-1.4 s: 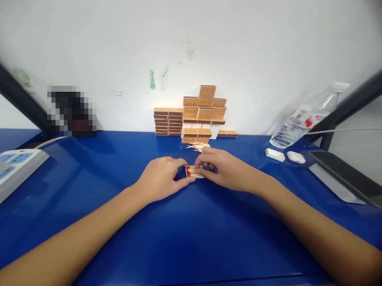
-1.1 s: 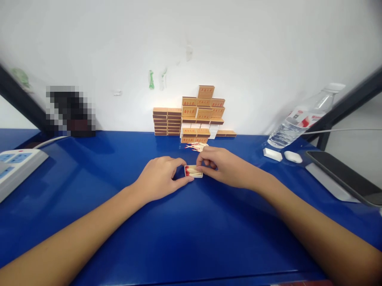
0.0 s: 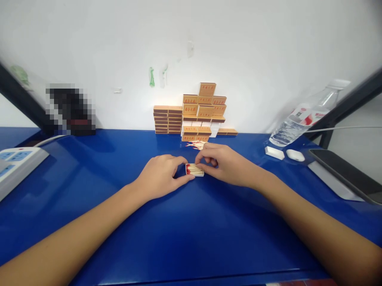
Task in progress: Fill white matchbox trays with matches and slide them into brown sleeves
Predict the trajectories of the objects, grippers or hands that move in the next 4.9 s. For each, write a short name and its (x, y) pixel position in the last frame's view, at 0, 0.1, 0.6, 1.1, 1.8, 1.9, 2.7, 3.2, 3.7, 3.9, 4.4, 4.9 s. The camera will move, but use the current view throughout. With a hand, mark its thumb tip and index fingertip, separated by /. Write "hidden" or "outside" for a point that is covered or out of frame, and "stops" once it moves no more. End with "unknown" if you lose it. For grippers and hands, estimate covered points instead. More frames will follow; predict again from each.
right hand: (199, 166)/(198, 169) (199, 166)/(198, 169) (198, 167)/(199, 170) (197, 166)/(195, 169) (195, 166)/(198, 170) (197, 165)/(197, 169) (203, 154)/(203, 154) (207, 151)/(209, 155) (199, 162)/(202, 167) (200, 164)/(201, 166) (206, 160)/(210, 164) (201, 162)/(203, 166)

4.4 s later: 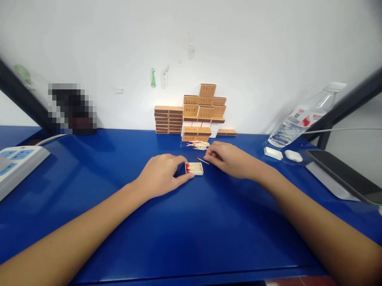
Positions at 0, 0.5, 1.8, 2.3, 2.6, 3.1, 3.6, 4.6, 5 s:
white matchbox tray full of matches: (194, 168) (193, 168) (194, 169) (186, 152) (185, 148) (185, 151) (186, 149) hidden hidden
brown matchbox sleeve: (230, 132) (230, 132) (228, 132) (239, 123) (201, 142) (200, 144) (199, 144) (157, 129) (168, 101)
left hand: (192, 175)/(186, 167) (192, 175)/(186, 168) (193, 175)/(186, 169) (185, 159)/(179, 152) (184, 156)/(179, 149) (185, 159)/(180, 150) (186, 156)/(181, 145) (157, 134)/(154, 126) (166, 107)/(164, 99)
right hand: (206, 159)/(210, 163) (201, 162)/(203, 166) (232, 132)/(234, 137) (240, 121)/(240, 129) (201, 140)/(207, 147) (202, 141)/(205, 148) (203, 139)/(204, 141) (197, 153)/(197, 156) (195, 155)/(195, 154)

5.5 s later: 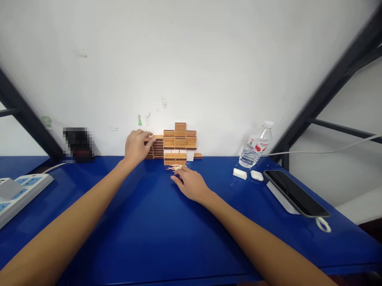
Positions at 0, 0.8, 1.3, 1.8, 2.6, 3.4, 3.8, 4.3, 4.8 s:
white matchbox tray: (240, 173) (216, 174) (172, 188) stops
left hand: (153, 139)/(154, 138) (164, 186)/(164, 184) (170, 196)/(169, 188) (167, 193)/(168, 187) stops
right hand: (173, 176)/(176, 177) (217, 179)/(218, 174) (181, 175)/(183, 173) (187, 173)/(190, 177) (180, 189)/(180, 190) (177, 188)/(176, 191) (176, 190)/(176, 193) (185, 179)/(186, 179) (187, 176)/(188, 176)

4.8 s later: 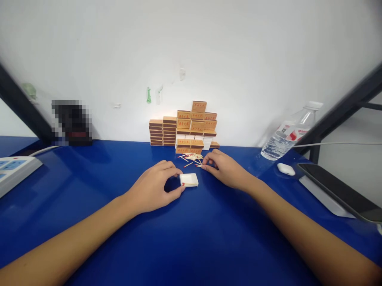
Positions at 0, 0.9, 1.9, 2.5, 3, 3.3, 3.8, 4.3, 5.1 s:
left hand: (184, 185)/(184, 178) (185, 188)/(185, 180) (184, 186)/(184, 179) (185, 186)/(185, 179) (182, 182)/(181, 176) (181, 181)/(180, 176) (184, 186)/(184, 179) (185, 191)/(185, 184) (186, 193)/(187, 185)
right hand: (203, 166)/(205, 165) (201, 161)/(204, 163) (193, 176)/(194, 179) (189, 159)/(192, 162) (192, 160)/(193, 164) (200, 167)/(200, 173) (195, 176)/(196, 181) (186, 162)/(192, 163) (194, 171)/(203, 176)

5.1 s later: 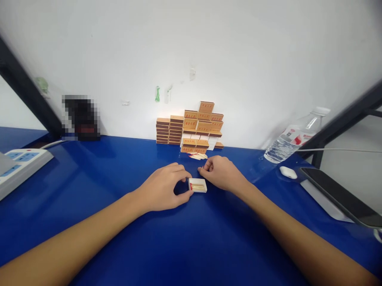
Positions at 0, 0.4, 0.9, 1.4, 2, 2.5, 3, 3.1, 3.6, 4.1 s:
pile of loose matches: (198, 156) (198, 156) (198, 156) (197, 158) (196, 160) (196, 162) (196, 167) (196, 168) (200, 172) (200, 172)
right hand: (199, 171)/(208, 176) (198, 172)/(201, 177) (202, 160)/(204, 158) (197, 161)/(199, 157) (198, 160)/(200, 157) (199, 159)/(200, 157) (205, 166)/(205, 166) (205, 167)/(206, 168) (207, 172)/(208, 172) (213, 166)/(214, 166)

